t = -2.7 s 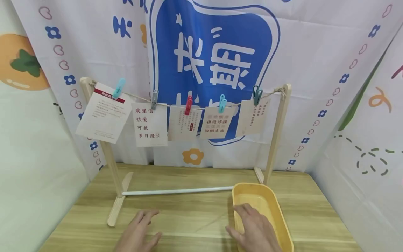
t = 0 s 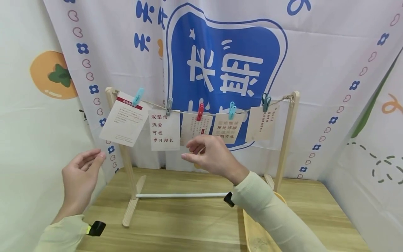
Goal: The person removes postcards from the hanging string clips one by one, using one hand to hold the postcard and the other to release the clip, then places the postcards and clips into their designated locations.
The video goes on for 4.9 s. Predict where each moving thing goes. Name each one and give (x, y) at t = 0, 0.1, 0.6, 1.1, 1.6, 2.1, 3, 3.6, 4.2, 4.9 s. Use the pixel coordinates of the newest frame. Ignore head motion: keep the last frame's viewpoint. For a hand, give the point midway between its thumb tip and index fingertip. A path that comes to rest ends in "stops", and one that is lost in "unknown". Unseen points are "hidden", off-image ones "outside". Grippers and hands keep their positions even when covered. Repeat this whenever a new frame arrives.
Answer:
left hand: (97, 151) (98, 148) (96, 138) (99, 135) stops
right hand: (179, 154) (178, 152) (172, 142) (166, 133) (156, 116) (151, 98) (141, 92) (132, 92) (133, 94) (136, 89)

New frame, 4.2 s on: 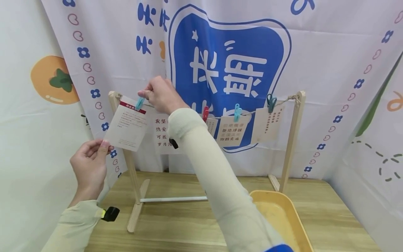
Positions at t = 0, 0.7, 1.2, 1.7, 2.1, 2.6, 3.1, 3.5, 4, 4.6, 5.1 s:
white postcard with red header band: (128, 124) (128, 124) (128, 126) (126, 128) (124, 132) (124, 137) (125, 142) (128, 148) (130, 157) (134, 166) (139, 173)
light blue clothespin: (140, 102) (143, 98) (150, 95) (155, 94) (158, 98) (162, 106) (168, 116) (173, 125) (181, 136) (189, 145) (198, 156)
left hand: (103, 140) (102, 140) (100, 141) (98, 145) (96, 149) (95, 155) (98, 161) (101, 167) (104, 176) (110, 185) (115, 192)
right hand: (136, 97) (140, 93) (147, 89) (151, 87) (153, 91) (155, 97) (160, 106) (165, 115) (171, 126) (181, 136) (189, 147)

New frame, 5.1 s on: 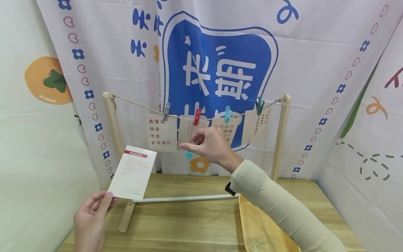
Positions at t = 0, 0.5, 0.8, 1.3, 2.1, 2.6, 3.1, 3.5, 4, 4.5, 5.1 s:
white postcard with red header band: (132, 173) (135, 180) (136, 185) (139, 191) (139, 200) (139, 205) (142, 207) (144, 212) (146, 219) (143, 223) (143, 224)
light blue clothespin: (190, 155) (198, 161) (204, 165) (214, 171) (227, 177) (234, 183) (242, 191) (247, 197) (250, 202) (250, 207) (250, 211)
left hand: (108, 191) (112, 199) (112, 205) (117, 212) (117, 221) (119, 224) (124, 229) (126, 233) (127, 239) (125, 241) (125, 243)
right hand: (181, 146) (190, 153) (196, 157) (207, 163) (219, 170) (225, 176) (235, 186) (241, 191) (242, 196) (243, 201) (242, 204)

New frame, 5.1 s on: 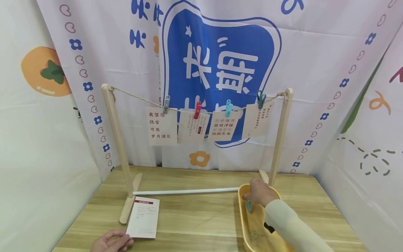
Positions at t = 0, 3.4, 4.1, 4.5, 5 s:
left hand: (125, 235) (123, 237) (131, 226) (134, 220) (133, 211)

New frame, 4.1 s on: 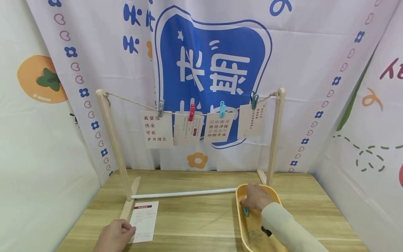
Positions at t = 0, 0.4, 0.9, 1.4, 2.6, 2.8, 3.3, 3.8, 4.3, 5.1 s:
left hand: (129, 229) (132, 223) (131, 214) (132, 206) (139, 187) (139, 184) (140, 178) (139, 170) (140, 163) (142, 153)
right hand: (238, 200) (238, 204) (237, 201) (234, 198) (215, 193) (212, 190) (204, 183) (199, 175) (193, 164) (186, 151)

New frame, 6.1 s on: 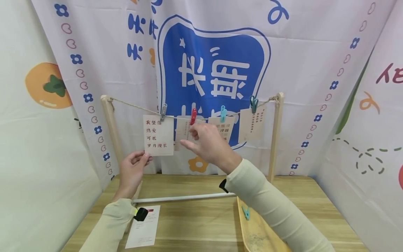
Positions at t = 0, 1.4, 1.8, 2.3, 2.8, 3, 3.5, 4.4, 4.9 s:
right hand: (179, 139) (166, 107) (163, 106) (158, 109) (156, 110) (156, 109) (157, 106) (160, 101) (161, 99)

